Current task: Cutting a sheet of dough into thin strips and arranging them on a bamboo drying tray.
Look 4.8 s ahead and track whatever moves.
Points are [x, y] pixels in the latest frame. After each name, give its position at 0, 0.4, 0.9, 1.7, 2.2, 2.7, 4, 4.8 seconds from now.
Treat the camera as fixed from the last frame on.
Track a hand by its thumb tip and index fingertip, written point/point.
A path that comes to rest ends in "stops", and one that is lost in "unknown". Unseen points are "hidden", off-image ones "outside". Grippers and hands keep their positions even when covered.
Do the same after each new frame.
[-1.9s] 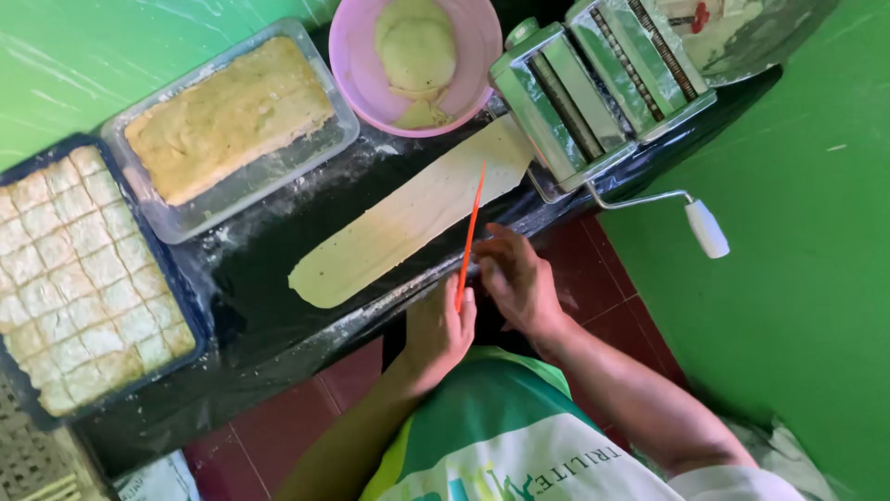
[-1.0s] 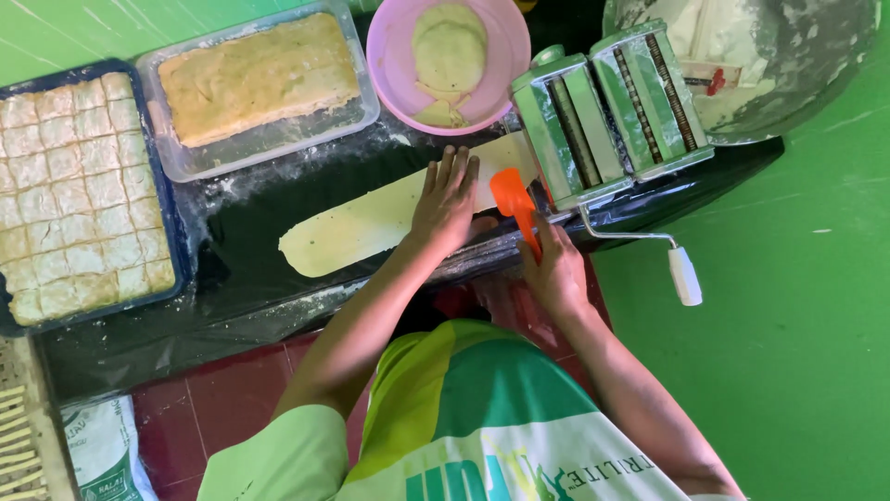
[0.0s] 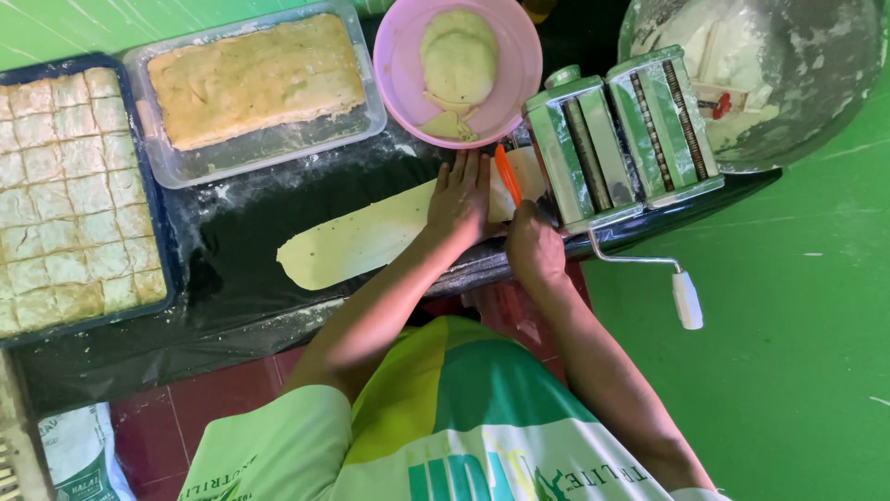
orange plastic knife: [512, 185] [508, 183] [509, 179] [517, 200] [522, 205] [531, 226] [557, 276] [538, 234]
rounded dough end piece: hidden hidden hidden [524, 172] [524, 172] [524, 172] [533, 211] [448, 114]
left hand: [507, 232]/[482, 155] [503, 238]/[479, 156] [501, 240]/[481, 156] [505, 236]/[483, 152] [507, 237]/[483, 153] [505, 236]/[484, 154] [529, 212]/[538, 205] [457, 153]/[456, 145]
right hand: [518, 224]/[524, 219] [516, 219]/[522, 215] [510, 226]/[520, 215] [528, 240]/[527, 233] [536, 243]/[536, 243] [546, 262]/[547, 267] [562, 307]/[566, 314] [544, 268]/[546, 265]

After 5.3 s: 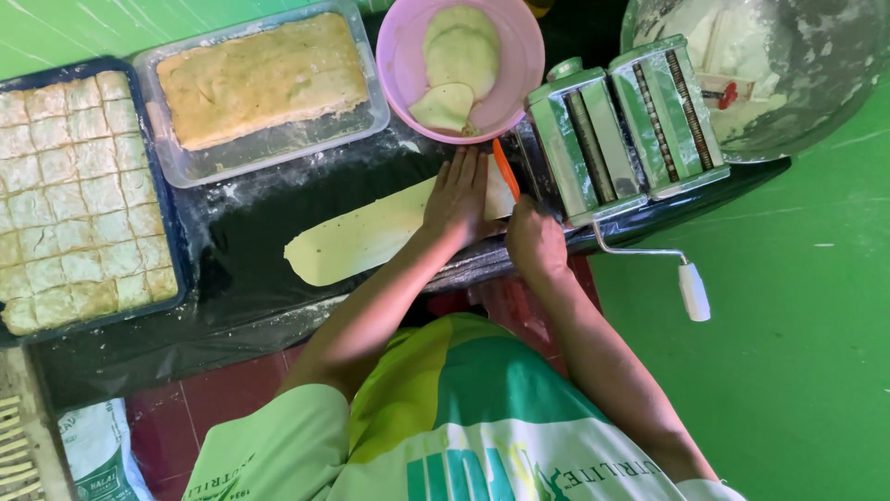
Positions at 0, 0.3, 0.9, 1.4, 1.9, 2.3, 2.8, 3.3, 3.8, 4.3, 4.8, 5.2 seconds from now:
orange plastic knife: [509, 178] [507, 176] [504, 175] [478, 194] [462, 194] [459, 196] [456, 197] [464, 211] [472, 234] [492, 271] [539, 278] [542, 281]
left hand: [506, 234]/[480, 152] [504, 233]/[480, 150] [501, 232]/[479, 150] [463, 254]/[435, 174] [457, 255]/[427, 176] [458, 253]/[429, 174] [458, 252]/[430, 174] [461, 255]/[430, 174] [463, 255]/[431, 175] [461, 250]/[433, 171] [470, 168]/[467, 162] [471, 184]/[474, 181]
right hand: [519, 214]/[522, 213] [515, 216]/[519, 213] [513, 216]/[518, 213] [494, 232]/[498, 230] [475, 235]/[481, 233] [470, 239]/[478, 234] [461, 243]/[473, 235] [477, 253]/[481, 251] [482, 273]/[489, 272] [504, 310]/[510, 308] [543, 314]/[547, 312] [549, 317]/[549, 312]

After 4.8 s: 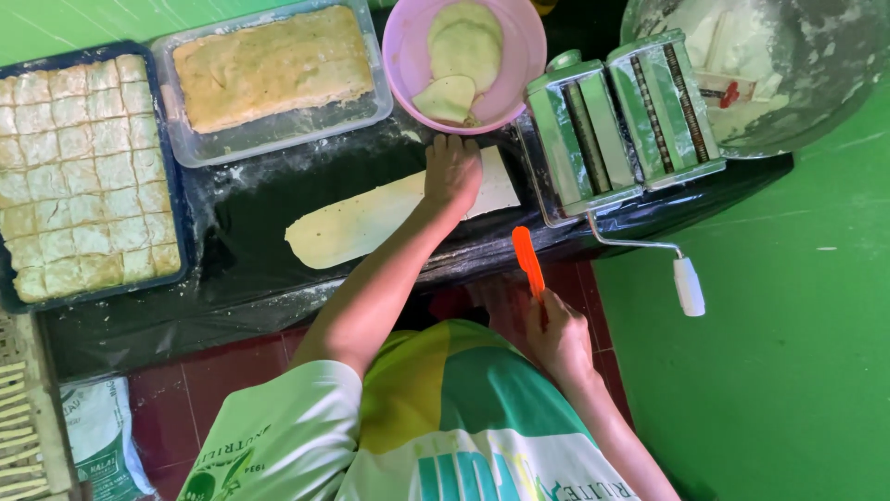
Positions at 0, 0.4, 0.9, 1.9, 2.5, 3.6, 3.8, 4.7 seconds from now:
orange plastic knife: [531, 267] [535, 270] [535, 279] [475, 213] [463, 186] [453, 182] [456, 188] [469, 216]
square dough piece: [492, 182] [493, 185] [488, 163] [444, 101] stops
left hand: [470, 158]/[467, 152] [469, 173]/[472, 170] [488, 130]/[488, 126] [413, 238]/[397, 180] [453, 239]/[428, 159] [452, 239]/[431, 154] stops
right hand: [534, 302]/[537, 301] [539, 306]/[540, 301] [538, 314]/[537, 308] [482, 244]/[487, 244] [468, 216]/[476, 223] [455, 222]/[465, 220] [460, 229]/[469, 227] [475, 251]/[481, 252]

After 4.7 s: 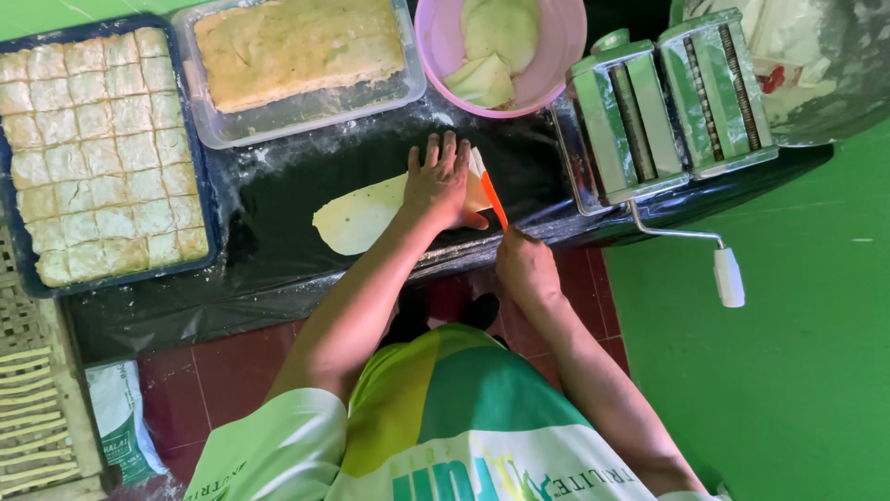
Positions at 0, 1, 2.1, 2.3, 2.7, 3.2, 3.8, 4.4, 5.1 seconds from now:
orange plastic knife: [496, 205] [489, 181] [487, 185] [486, 189] [491, 203] [501, 234] [481, 170] [481, 168] [488, 201]
right hand: [502, 241]/[508, 242] [496, 216]/[502, 221] [491, 221]/[497, 223] [492, 226]/[498, 227] [500, 241]/[504, 243] [509, 266]/[515, 269] [487, 206]/[494, 212] [485, 204]/[491, 209] [496, 237]/[501, 240]

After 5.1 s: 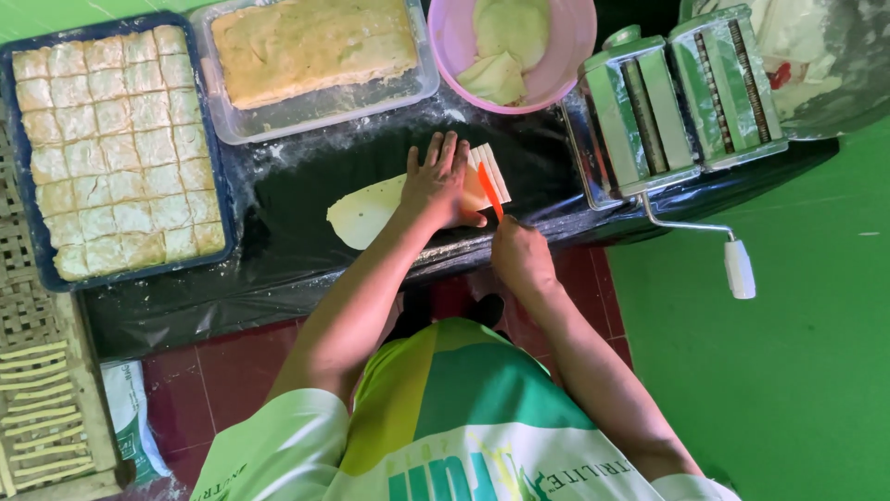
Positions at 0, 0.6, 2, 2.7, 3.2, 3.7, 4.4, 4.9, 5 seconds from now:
orange plastic knife: [492, 195] [506, 227] [488, 158] [487, 159] [498, 189] [505, 212] [492, 162] stops
right hand: [501, 230]/[506, 234] [516, 261]/[521, 265] [495, 194]/[502, 202] [493, 207]/[500, 204] [507, 230]/[514, 230] [512, 251]/[519, 254] [498, 196]/[504, 204] stops

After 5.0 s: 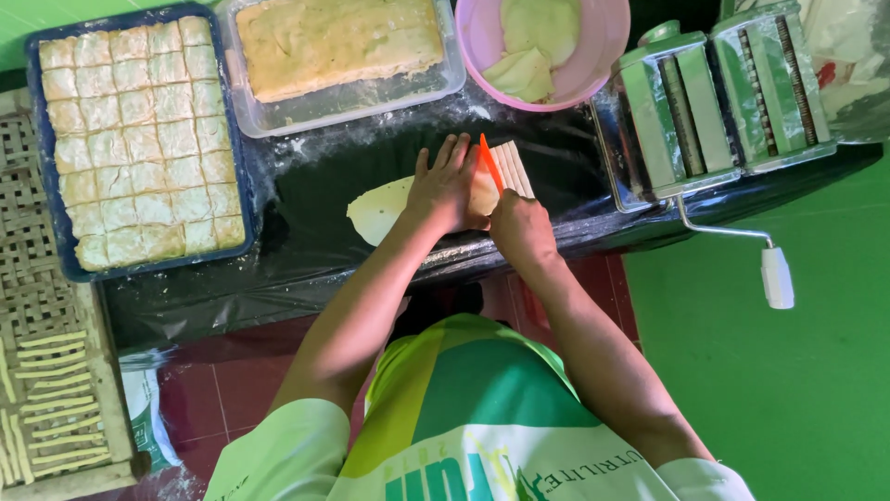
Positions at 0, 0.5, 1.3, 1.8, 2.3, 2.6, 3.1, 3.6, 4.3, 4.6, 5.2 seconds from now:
orange plastic knife: [494, 168] [498, 194] [512, 230] [494, 176] [492, 173] [490, 175] [501, 208] [513, 237] [493, 166] [489, 172] [497, 194]
right hand: [499, 204]/[506, 210] [505, 239]/[513, 238] [521, 266]/[527, 270] [499, 210]/[507, 217] [496, 208]/[503, 216] [495, 215]/[503, 217] [510, 250]/[516, 252] [524, 272]/[530, 278] [503, 202]/[509, 207] [497, 208]/[503, 214] [504, 234]/[511, 236]

